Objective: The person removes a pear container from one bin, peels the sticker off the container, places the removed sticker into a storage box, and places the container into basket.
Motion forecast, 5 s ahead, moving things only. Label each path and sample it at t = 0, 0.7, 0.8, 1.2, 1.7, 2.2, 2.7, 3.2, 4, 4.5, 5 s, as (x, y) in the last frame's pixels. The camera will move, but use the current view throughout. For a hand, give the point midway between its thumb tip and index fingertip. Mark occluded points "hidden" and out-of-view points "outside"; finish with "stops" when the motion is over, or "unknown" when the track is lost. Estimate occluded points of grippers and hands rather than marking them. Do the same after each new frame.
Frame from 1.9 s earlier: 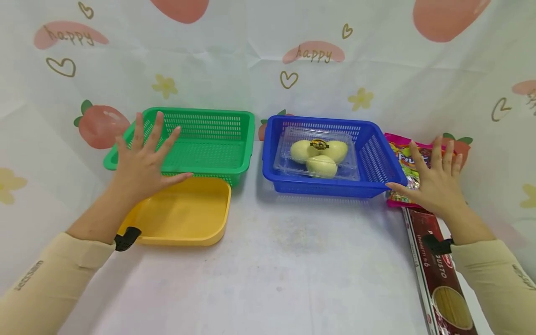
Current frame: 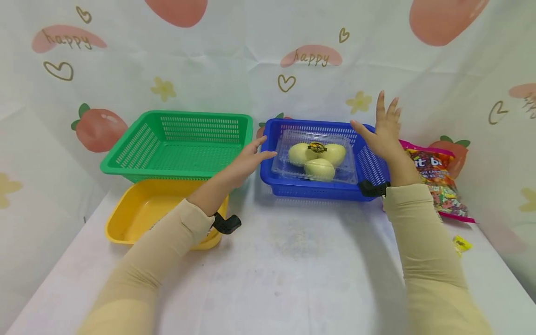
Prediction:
clear plastic container of pears: (315, 158) (315, 158) (315, 158) (315, 158) (315, 158) (314, 156) (316, 154) (322, 148) (326, 140) (326, 137) (322, 134)
black and gold sticker: (317, 147) (317, 147) (317, 147) (317, 147) (317, 147) (316, 146) (317, 143) (324, 135) (328, 125) (327, 124) (323, 121)
left hand: (267, 143) (264, 151) (263, 152) (263, 152) (263, 152) (264, 152) (264, 152) (264, 153) (288, 119) (287, 120) (283, 117)
right hand: (368, 104) (348, 127) (345, 132) (341, 142) (341, 150) (337, 152) (344, 145) (352, 140) (357, 133) (357, 123) (354, 122)

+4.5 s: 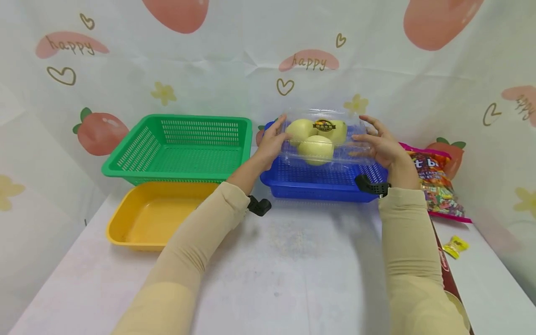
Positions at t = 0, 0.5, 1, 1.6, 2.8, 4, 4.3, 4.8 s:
clear plastic container of pears: (323, 139) (320, 136) (319, 136) (317, 141) (311, 173) (308, 206) (307, 214) (302, 221)
black and gold sticker: (324, 126) (321, 123) (322, 122) (320, 125) (313, 159) (310, 193) (310, 201) (305, 207)
left hand: (286, 123) (281, 120) (278, 118) (274, 121) (262, 157) (258, 195) (258, 202) (254, 210)
right hand: (354, 125) (351, 124) (352, 123) (353, 125) (351, 159) (351, 195) (350, 202) (342, 210)

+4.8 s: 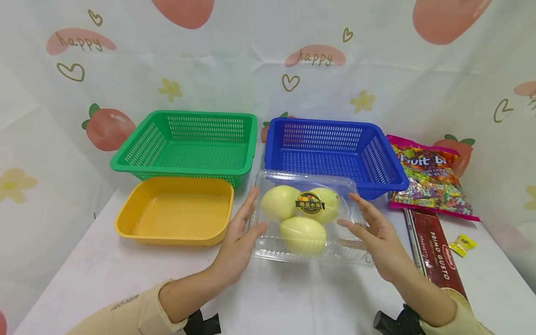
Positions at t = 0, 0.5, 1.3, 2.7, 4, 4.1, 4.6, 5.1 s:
clear plastic container of pears: (307, 217) (304, 224) (302, 232) (300, 237) stops
black and gold sticker: (310, 203) (307, 211) (305, 219) (301, 225) stops
left hand: (258, 206) (257, 213) (257, 221) (256, 231) stops
right hand: (347, 207) (343, 215) (340, 224) (336, 230) (338, 228) (340, 228) (344, 223) (334, 207)

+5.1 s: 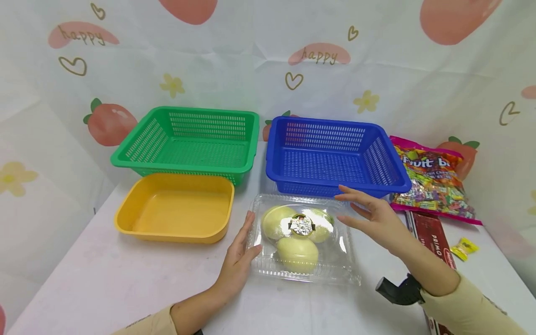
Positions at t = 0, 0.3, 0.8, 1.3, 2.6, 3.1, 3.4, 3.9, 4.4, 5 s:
right hand: (335, 208) (318, 205) (294, 209) (291, 220) (295, 220) stops

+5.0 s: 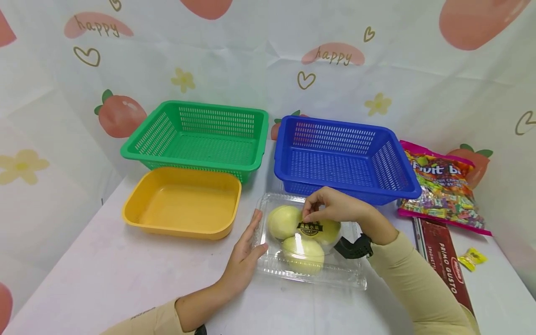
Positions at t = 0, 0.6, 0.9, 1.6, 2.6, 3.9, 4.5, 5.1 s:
right hand: (303, 223) (303, 222) (304, 222) (305, 221) (308, 221) (309, 219) stops

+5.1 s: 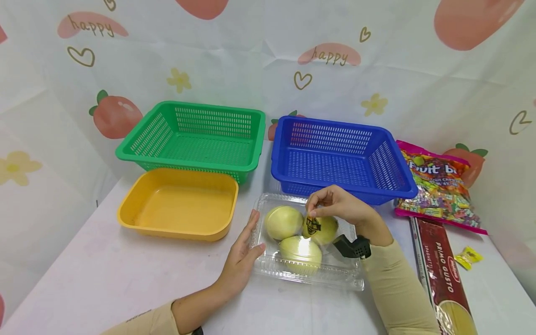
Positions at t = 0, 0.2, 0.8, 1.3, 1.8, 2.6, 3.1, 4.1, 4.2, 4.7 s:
black and gold sticker: (312, 226) (313, 225) (314, 223) (315, 207) (315, 207) (315, 204) (300, 196) (248, 174) (243, 166) (222, 164)
left hand: (259, 230) (259, 230) (258, 230) (258, 231) (259, 229) (240, 210) (223, 198) (169, 175) (161, 174) (130, 173)
right hand: (309, 217) (309, 216) (308, 212) (312, 199) (313, 200) (311, 197) (295, 187) (246, 164) (242, 158) (221, 157)

